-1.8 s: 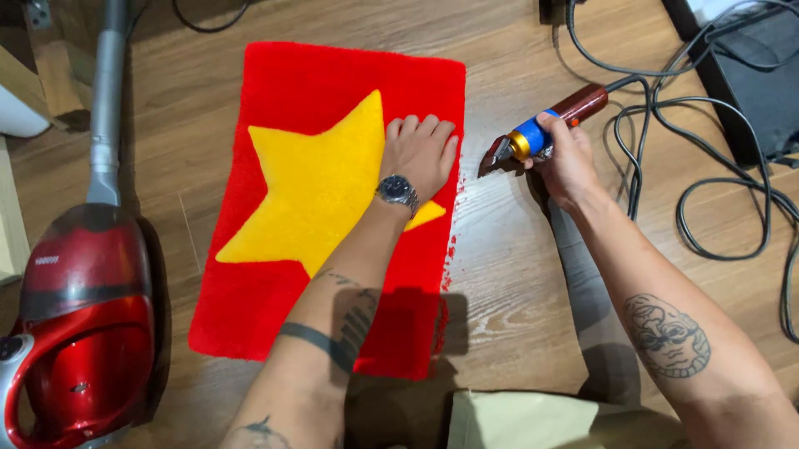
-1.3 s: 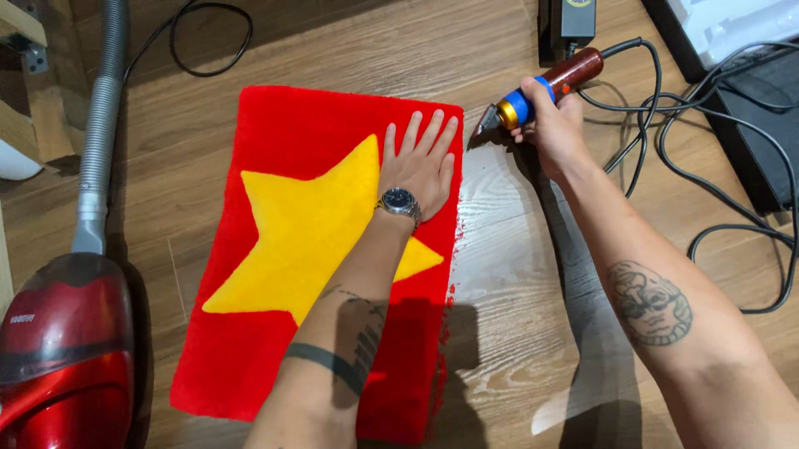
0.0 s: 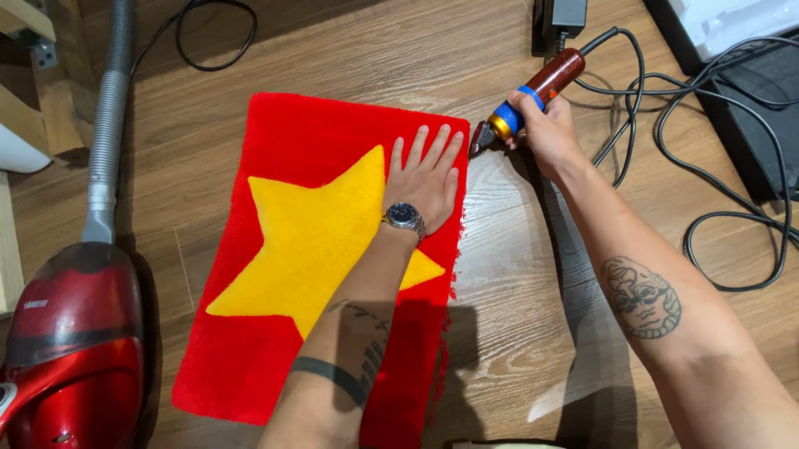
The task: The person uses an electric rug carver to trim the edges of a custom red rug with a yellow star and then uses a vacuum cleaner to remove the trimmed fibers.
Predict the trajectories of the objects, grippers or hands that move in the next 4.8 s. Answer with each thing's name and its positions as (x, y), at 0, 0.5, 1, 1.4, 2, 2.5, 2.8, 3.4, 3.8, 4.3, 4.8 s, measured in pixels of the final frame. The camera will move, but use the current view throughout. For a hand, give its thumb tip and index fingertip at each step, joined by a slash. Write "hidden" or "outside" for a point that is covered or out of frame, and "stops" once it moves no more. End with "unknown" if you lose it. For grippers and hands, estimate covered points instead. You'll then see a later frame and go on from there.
electric rug carver with maroon handle and blue tape: (527, 101) (521, 104) (518, 119) (524, 117) (525, 128) (521, 134) (520, 140) (521, 140) (519, 145) stops
right hand: (512, 92)/(517, 97) (504, 99)/(508, 106) (502, 114)/(505, 125) (510, 108)/(512, 116) (510, 121)/(513, 130) (506, 127)/(508, 138) (504, 135)/(507, 143) (504, 135)/(507, 145) (504, 139)/(507, 149) (500, 147)/(502, 156) (506, 141)/(507, 152)

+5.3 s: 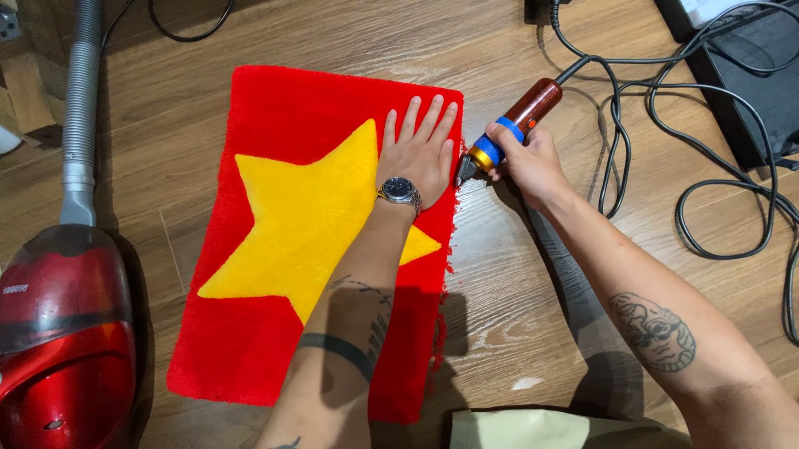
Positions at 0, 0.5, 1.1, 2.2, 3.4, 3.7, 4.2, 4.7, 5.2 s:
electric rug carver with maroon handle and blue tape: (508, 130) (534, 104) (534, 64) (541, 46) (520, 40) (519, 39) (522, 36) outside (481, 4)
right hand: (491, 124)/(491, 138) (525, 90)/(523, 105) (527, 47)/(524, 63) (535, 25)/(540, 42) (494, 30)/(528, 30) (493, 25)/(529, 30) (505, 28)/(516, 31) (491, 11)/outside outside

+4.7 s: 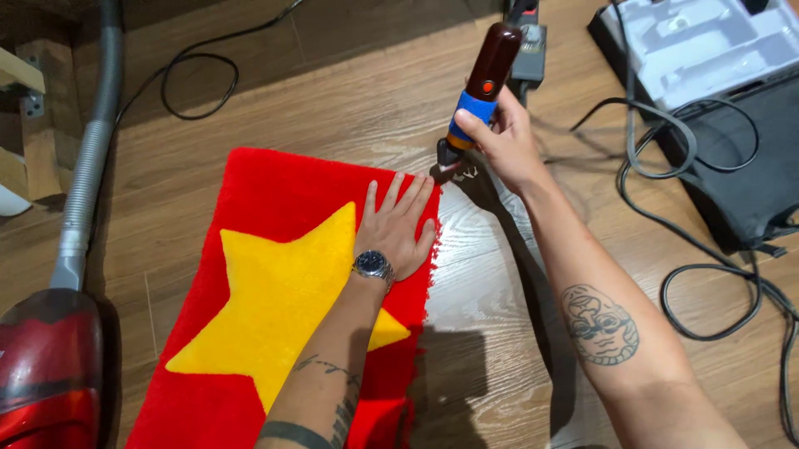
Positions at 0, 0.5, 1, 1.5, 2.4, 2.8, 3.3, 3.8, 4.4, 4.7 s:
electric rug carver with maroon handle and blue tape: (478, 104) (455, 103) (447, 113) (448, 115) (462, 114) (461, 117) (463, 121) stops
right hand: (460, 115)/(468, 92) (457, 100)/(451, 98) (448, 110)/(441, 113) (448, 112)/(442, 114) (461, 111)/(461, 109) (459, 115)/(458, 112) (461, 120)/(461, 118) (467, 114)/(467, 111) (465, 117)/(465, 115) (463, 120)/(465, 119)

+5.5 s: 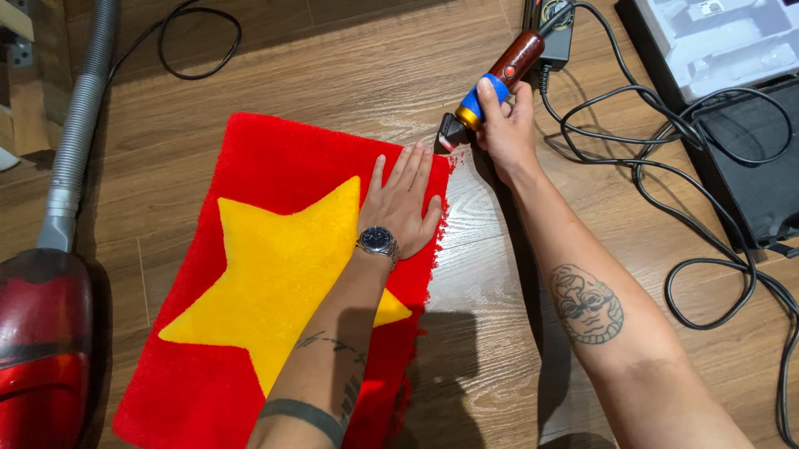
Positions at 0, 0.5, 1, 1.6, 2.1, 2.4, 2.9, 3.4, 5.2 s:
electric rug carver with maroon handle and blue tape: (488, 92) (476, 91) (468, 89) (463, 91) (465, 94) (469, 90) (469, 95) (486, 97) (490, 114)
right hand: (485, 83)/(493, 86) (467, 82)/(482, 84) (456, 79)/(471, 80) (451, 82)/(465, 83) (455, 87)/(467, 86) (460, 82)/(473, 79) (461, 87)/(473, 85) (488, 85)/(488, 90) (495, 104)/(492, 106)

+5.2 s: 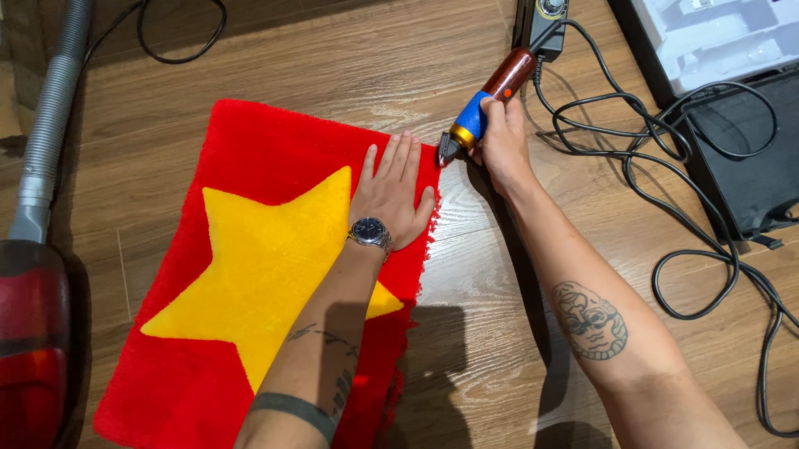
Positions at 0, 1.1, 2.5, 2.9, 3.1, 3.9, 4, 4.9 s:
electric rug carver with maroon handle and blue tape: (483, 107) (485, 107) (495, 119) (497, 112) (496, 113) (491, 128) (495, 123) (486, 135)
right hand: (488, 97)/(486, 99) (483, 94)/(489, 96) (500, 108)/(500, 110) (505, 100)/(504, 105) (503, 103)/(503, 108) (497, 116)/(495, 119) (501, 111)/(500, 116) (490, 126)/(491, 127)

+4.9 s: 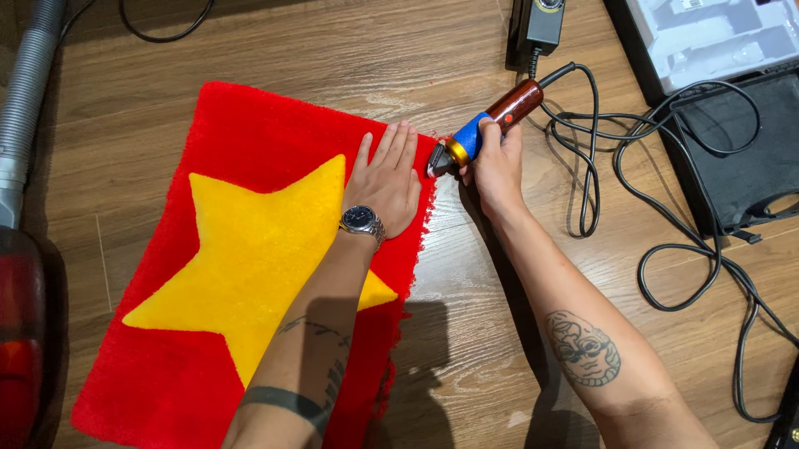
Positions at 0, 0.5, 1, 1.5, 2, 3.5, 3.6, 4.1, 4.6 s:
electric rug carver with maroon handle and blue tape: (482, 127) (488, 117) (483, 123) (479, 132) (480, 107) (503, 128) (498, 131) (491, 137) (495, 139)
left hand: (413, 177)/(410, 127) (414, 178)/(410, 128) (404, 169)/(404, 125) (399, 151)/(389, 118) (400, 154)/(391, 118) (417, 204)/(421, 162) stops
right hand: (486, 118)/(486, 120) (492, 102)/(496, 113) (484, 110)/(488, 118) (477, 117)/(489, 120) (470, 91)/(491, 99) (499, 110)/(508, 120) (492, 113)/(504, 121) (482, 124)/(495, 128) (488, 127)/(497, 131)

